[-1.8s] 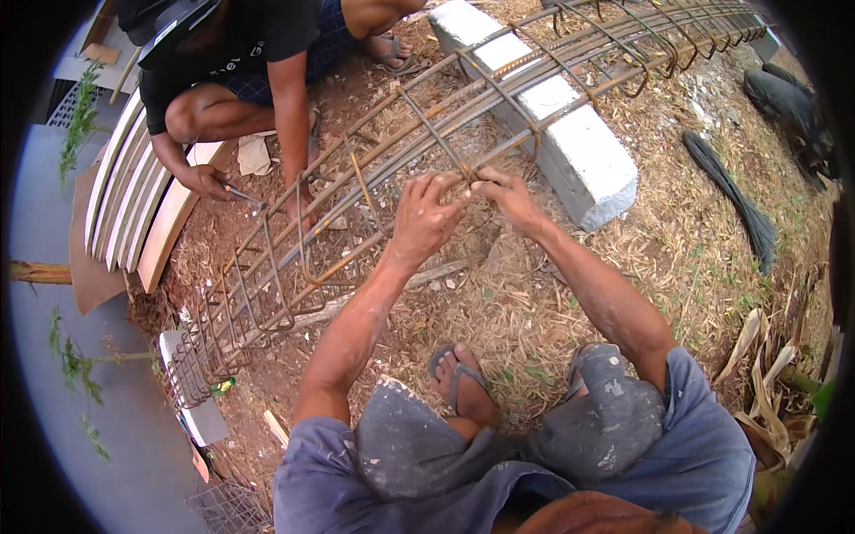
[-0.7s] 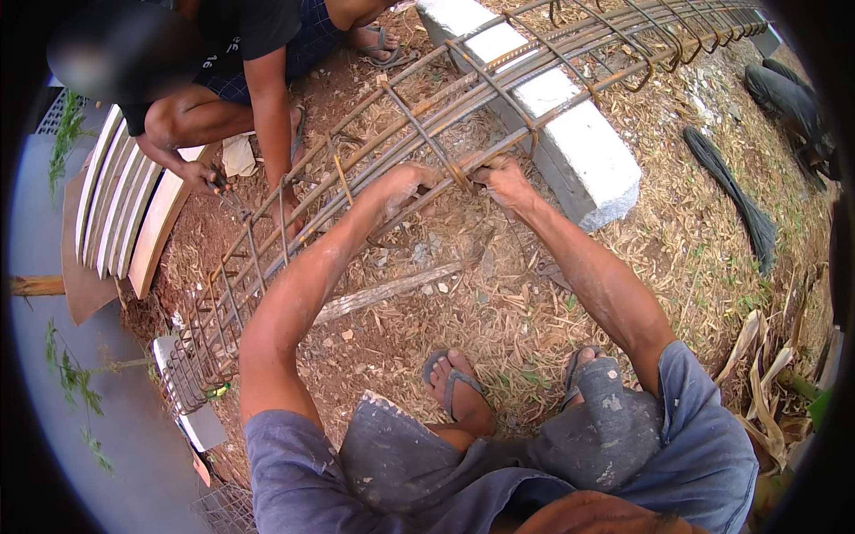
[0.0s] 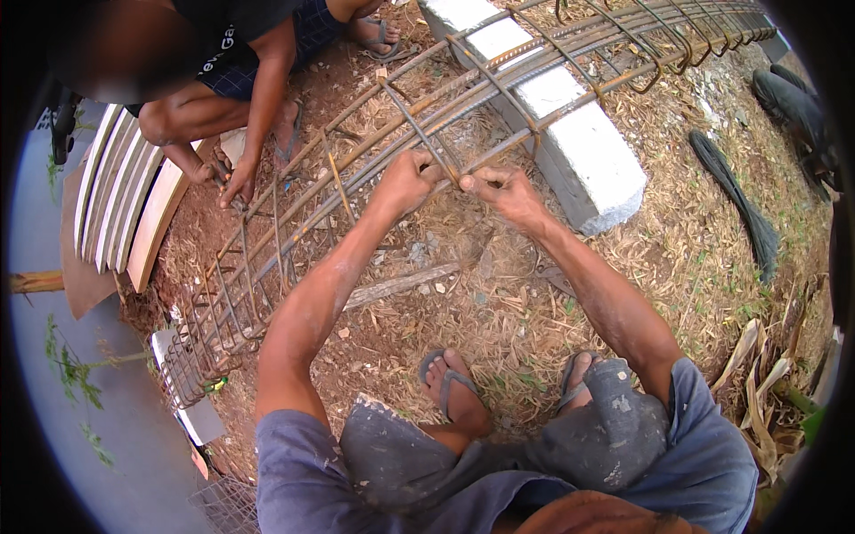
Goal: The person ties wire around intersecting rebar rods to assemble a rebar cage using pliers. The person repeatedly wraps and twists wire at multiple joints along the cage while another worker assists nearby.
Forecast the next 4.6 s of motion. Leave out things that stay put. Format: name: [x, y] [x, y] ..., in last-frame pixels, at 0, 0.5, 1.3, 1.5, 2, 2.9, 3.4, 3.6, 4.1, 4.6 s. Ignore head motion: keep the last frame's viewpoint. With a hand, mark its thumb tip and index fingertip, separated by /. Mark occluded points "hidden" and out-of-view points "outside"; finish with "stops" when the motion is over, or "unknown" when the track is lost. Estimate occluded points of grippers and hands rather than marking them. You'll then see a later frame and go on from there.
long rusty steel pliers: [568, 284] [568, 284] [568, 284] [568, 284] [568, 284] [575, 281] [568, 295] [527, 259] [499, 241] [551, 275]
thin piece of tie wire: [453, 179] [453, 181] [470, 200] [460, 177] [478, 164] [465, 176] stops
left hand: [446, 172]/[447, 172] [432, 191]/[438, 183] [474, 195]/[465, 155] [467, 183]/[440, 145] [472, 177]/[457, 139] [459, 147]/[457, 158] [454, 143]/[465, 156] [454, 150]/[456, 161] [458, 149]/[458, 161] [471, 149]/[472, 163]
right hand: [458, 186]/[466, 193] [455, 177]/[474, 196] [476, 208]/[471, 209] [462, 184]/[455, 182] [502, 175]/[510, 175] [590, 295]/[586, 264] [560, 315]/[553, 286] [517, 277]/[516, 250] [486, 250]/[502, 223] [555, 317]/[561, 293]

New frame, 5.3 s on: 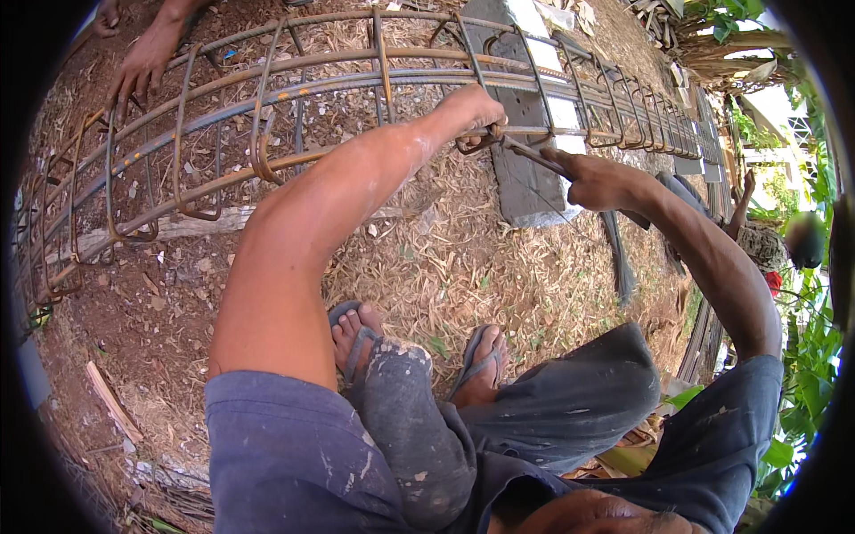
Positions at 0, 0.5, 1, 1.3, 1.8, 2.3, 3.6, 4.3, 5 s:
long rusty steel pliers: [558, 168] [549, 163] [554, 157] [549, 117] [526, 87] [571, 149] [575, 140] [568, 97] [579, 148]
left hand: [504, 125]/[492, 129] [500, 124]/[488, 127] [500, 119]/[490, 122] [498, 113]/[492, 123] [479, 117]/[474, 114] [579, 156]/[578, 130] [593, 130]/[584, 119] [577, 107]/[563, 78] [598, 141]/[591, 133]
right hand: [581, 195]/[545, 145] [559, 182]/[563, 172] [582, 180]/[567, 142] [587, 103]/[560, 79] [539, 63]/[528, 62] [595, 191]/[602, 172] [602, 151]/[604, 134] [598, 81]/[588, 57] [605, 168]/[619, 171]

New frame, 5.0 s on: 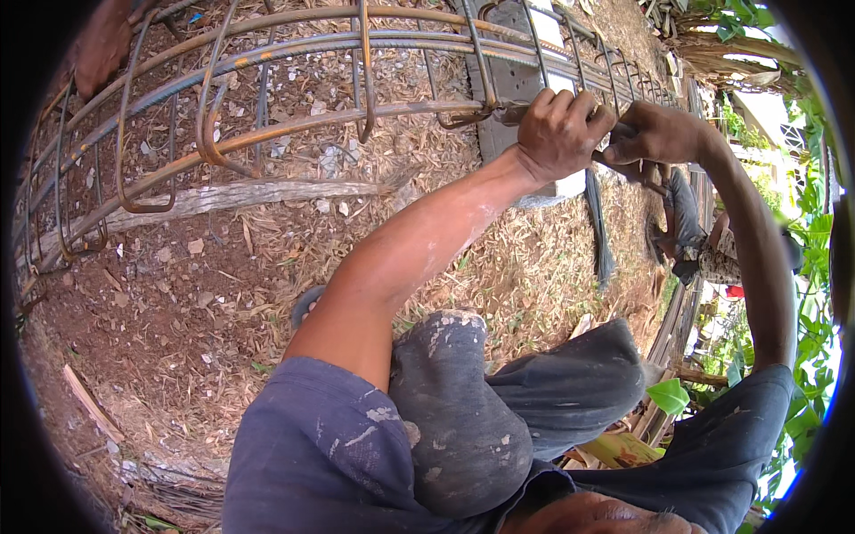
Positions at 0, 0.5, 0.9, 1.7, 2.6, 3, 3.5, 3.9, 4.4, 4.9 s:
long rusty steel pliers: [581, 133] [568, 75] [584, 152] [490, 270] [498, 263] stops
thin piece of tie wire: hidden hidden hidden hidden hidden hidden hidden [387, 187] [361, 115] [364, 115]
left hand: [602, 128]/[596, 119] [583, 79]/[571, 52] [589, 167]/[587, 153] [447, 253]/[452, 238] [383, 126]/[342, 111] [208, 81]/[192, 112] [295, 89]/[256, 50] [380, 124]/[372, 83] [384, 131]/[378, 90] [379, 132]/[381, 89]
right hand: [610, 160]/[622, 163] [602, 63]/[597, 37] [618, 185]/[612, 180] [480, 266]/[471, 272] [383, 187]/[373, 192] [392, 199]/[382, 205] [387, 187]/[375, 192] [395, 178]/[382, 180] [377, 119]/[361, 116] [351, 118]/[339, 109]

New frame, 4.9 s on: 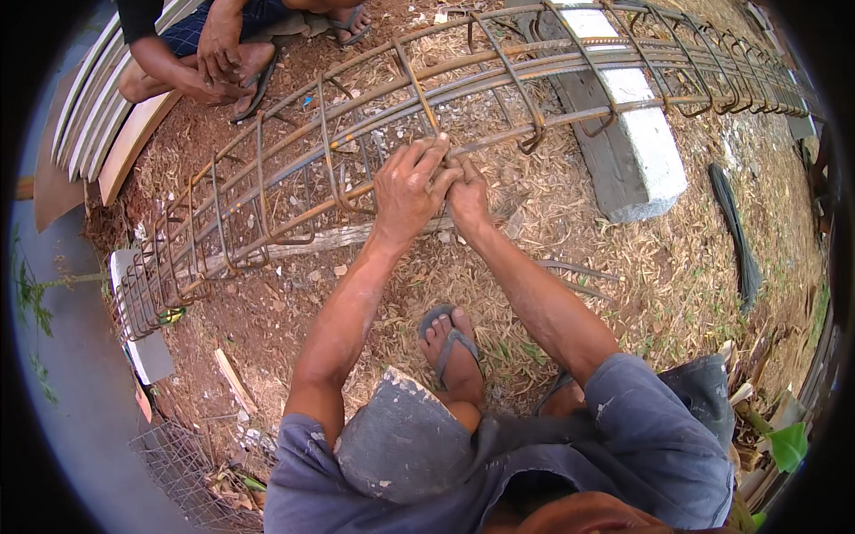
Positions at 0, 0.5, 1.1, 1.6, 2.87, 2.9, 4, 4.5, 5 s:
thin piece of tie wire: [450, 160] [450, 157] [445, 159] [446, 156] [442, 168] [443, 168] [442, 163] [444, 162] [461, 175]
left hand: [457, 173]/[444, 139] [452, 175]/[443, 136] [449, 175]/[418, 113] [455, 173]/[448, 146] [411, 176]/[427, 118] [408, 173]/[423, 114] [419, 159]/[408, 166] [434, 166]/[439, 154] [453, 175]/[448, 161]
right hand: [448, 163]/[437, 158] [472, 151]/[459, 153] [447, 160]/[438, 156] [451, 162]/[445, 162] [437, 174]/[446, 173] [436, 174]/[445, 173] [434, 170]/[438, 169] [436, 170]/[440, 168] [478, 191]/[479, 203]

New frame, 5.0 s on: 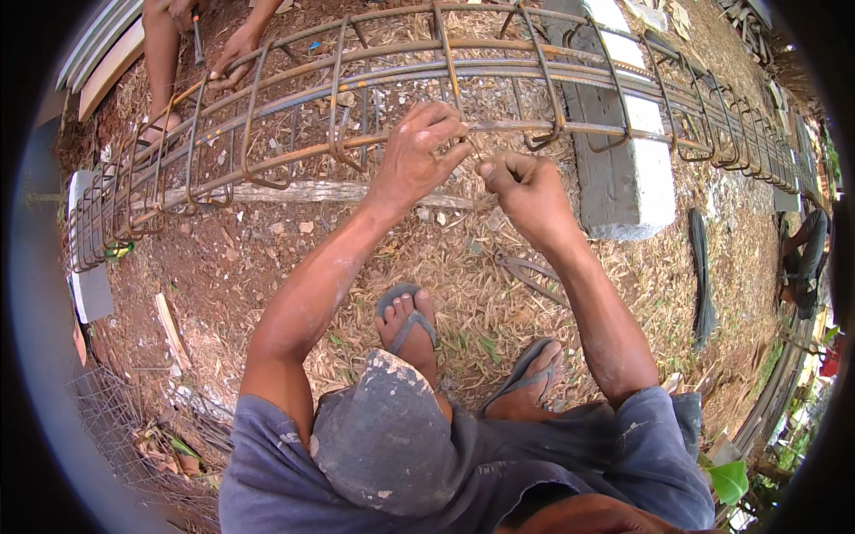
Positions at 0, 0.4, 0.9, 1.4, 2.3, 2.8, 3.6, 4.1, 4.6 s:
long rusty steel pliers: [532, 276] [532, 276] [535, 274] [554, 277] [538, 131] [530, 191] [518, 213] [492, 84] [500, 111]
thin piece of tie wire: [474, 148] [476, 128] [464, 130] [464, 130] [465, 130] [464, 139] [465, 139] hidden hidden
left hand: [463, 147]/[463, 131] [464, 136]/[464, 126] [456, 153]/[443, 123] [471, 147]/[454, 123] [480, 145]/[466, 133] [470, 148]/[460, 134] [525, 203]/[524, 195] [513, 141]/[512, 116] [540, 139]/[522, 111]
right hand: [488, 169]/[482, 181] [487, 152]/[503, 160] [547, 287]/[548, 250] [562, 299]/[566, 295] [604, 146]/[581, 133] [532, 215]/[558, 247] [516, 271]/[540, 243] [464, 49]/[475, 10] outside/[500, 35]

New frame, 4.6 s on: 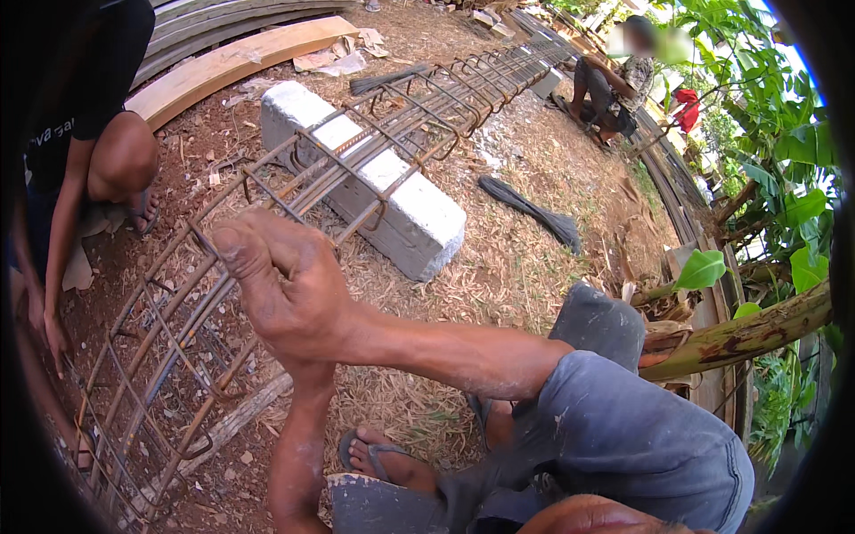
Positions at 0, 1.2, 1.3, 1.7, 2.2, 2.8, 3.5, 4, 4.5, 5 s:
long rusty steel pliers: [283, 314] [342, 256] [342, 253] [395, 324] [438, 377] [449, 358] stops
folded bundle of dark tie wire: [532, 211] [532, 211] [532, 211] [532, 211] [532, 211] [532, 216] [526, 248] [522, 248] [521, 247] [529, 238]
left hand: [324, 287]/[298, 276] [360, 228]/[346, 228] [369, 231]/[350, 228] [408, 334]/[408, 322] [376, 351]/[367, 329] [334, 441]/[319, 422] [367, 401]/[366, 383] [365, 412]/[364, 396] [372, 406]/[370, 394] [375, 401]/[376, 386]
right hand: [220, 231]/[242, 275] [388, 227]/[365, 198] [388, 214]/[373, 196] [440, 357]/[452, 345] [471, 369]/[451, 353] [491, 197]/[491, 194] [487, 268]/[484, 264] [484, 261]/[484, 267] [482, 265]/[482, 264] [486, 256]/[490, 256]

